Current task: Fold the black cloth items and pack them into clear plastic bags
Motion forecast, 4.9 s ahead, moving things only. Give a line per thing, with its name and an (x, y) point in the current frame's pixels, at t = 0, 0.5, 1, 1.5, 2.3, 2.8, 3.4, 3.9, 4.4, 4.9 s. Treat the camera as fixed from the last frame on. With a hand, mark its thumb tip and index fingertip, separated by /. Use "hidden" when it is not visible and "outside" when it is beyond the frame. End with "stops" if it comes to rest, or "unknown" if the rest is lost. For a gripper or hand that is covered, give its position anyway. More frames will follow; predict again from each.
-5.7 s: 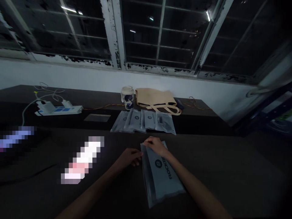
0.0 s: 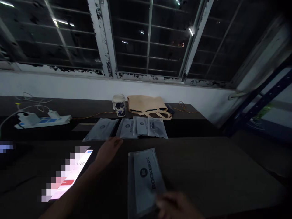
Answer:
frosted plastic bag with logo: (101, 130) (101, 130) (101, 130) (104, 129) (115, 130) stops
frosted plastic bag with logo: (146, 181) (147, 179) (147, 179) (147, 179) (146, 179) (137, 180) (176, 175) (179, 175) (185, 162) (185, 162)
frosted plastic bag with logo: (127, 128) (130, 127) (160, 131) stops
frosted plastic bag with logo: (142, 126) (143, 125) (172, 130) (175, 131) stops
frosted plastic bag with logo: (157, 128) (157, 127) (183, 128) (187, 130) stops
black cloth: hidden hidden hidden hidden hidden hidden (137, 165) (153, 163) (143, 174) (138, 177)
left hand: (122, 140)/(122, 141) (138, 125)/(132, 122) (157, 129)/(152, 124) (116, 130)/(109, 127) (133, 182)/(131, 180) (133, 177)/(134, 176) (127, 170)/(128, 162) (152, 173)/(154, 165) (134, 187)/(133, 170) (90, 170)/(83, 163)
right hand: (161, 189)/(158, 192) (164, 130)/(165, 128) (185, 134)/(185, 133) (172, 151)/(171, 150) (156, 176)/(160, 171) (151, 173)/(153, 179) (176, 168)/(181, 153) (174, 173)/(174, 157) (161, 180)/(157, 173) (179, 172)/(172, 171)

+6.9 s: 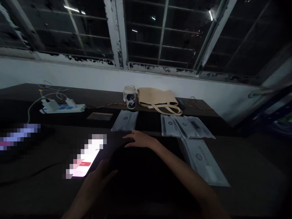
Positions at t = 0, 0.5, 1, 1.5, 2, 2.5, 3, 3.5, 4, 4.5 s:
black cloth: (147, 173) (146, 169) (145, 169) (146, 169) (146, 169) (148, 166) (151, 168) (151, 168) (155, 168) (152, 158)
left hand: (115, 169)/(112, 164) (114, 173)/(109, 166) (116, 157)/(113, 158) (119, 176)/(114, 163) (116, 160)/(114, 150) (146, 149)/(145, 138) (141, 184)/(147, 163) (127, 210)/(136, 177) (119, 172)/(117, 168) (123, 157)/(123, 152)
right hand: (125, 147)/(124, 139) (124, 135)/(130, 132) (125, 137)/(124, 136) (122, 135)/(126, 132) (122, 135)/(126, 125) (156, 148)/(160, 138) (169, 156)/(172, 144) outside/(171, 182) (202, 178)/(198, 169) (190, 144)/(187, 141)

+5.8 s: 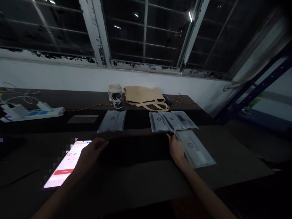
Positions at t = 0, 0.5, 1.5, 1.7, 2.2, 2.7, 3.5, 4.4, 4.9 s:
black cloth: (138, 150) (140, 150) (148, 160) (146, 160) (153, 159) (153, 159) (155, 158) (139, 158) (140, 160)
left hand: (109, 142)/(106, 144) (131, 158)/(135, 146) (111, 159)/(109, 160) (108, 162)/(104, 159) (149, 144)/(153, 144) (142, 156)/(146, 154) (149, 164)/(153, 152) (124, 140)/(130, 135) (141, 160)/(147, 150)
right hand: (168, 136)/(171, 138) (154, 149)/(157, 138) (150, 163)/(153, 147) (134, 169)/(142, 151) (161, 149)/(154, 143) (150, 157)/(151, 156) (172, 159)/(175, 159) (140, 180)/(131, 167) (147, 171)/(146, 168)

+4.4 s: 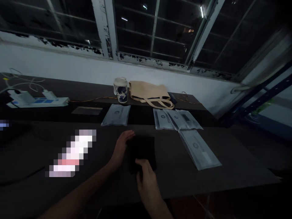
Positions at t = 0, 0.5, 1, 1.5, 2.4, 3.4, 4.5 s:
frosted plastic bag with logo: (200, 149) (200, 149) (200, 149) (200, 149) (178, 151) (155, 146) (159, 150)
black cloth: (142, 153) (143, 156) (146, 157) (145, 143) (129, 135) (153, 179) hidden
left hand: (128, 135)/(133, 130) (144, 156)/(150, 146) (141, 151)/(143, 139) (139, 150)/(145, 139) (126, 141)/(127, 133) (150, 177)/(164, 175) (159, 160)/(165, 159)
right hand: (143, 175)/(134, 162) (151, 167)/(149, 165) (153, 157)/(155, 156) (153, 153)/(144, 148) (182, 162)/(173, 155) (155, 150)/(148, 150) (162, 158)/(156, 148)

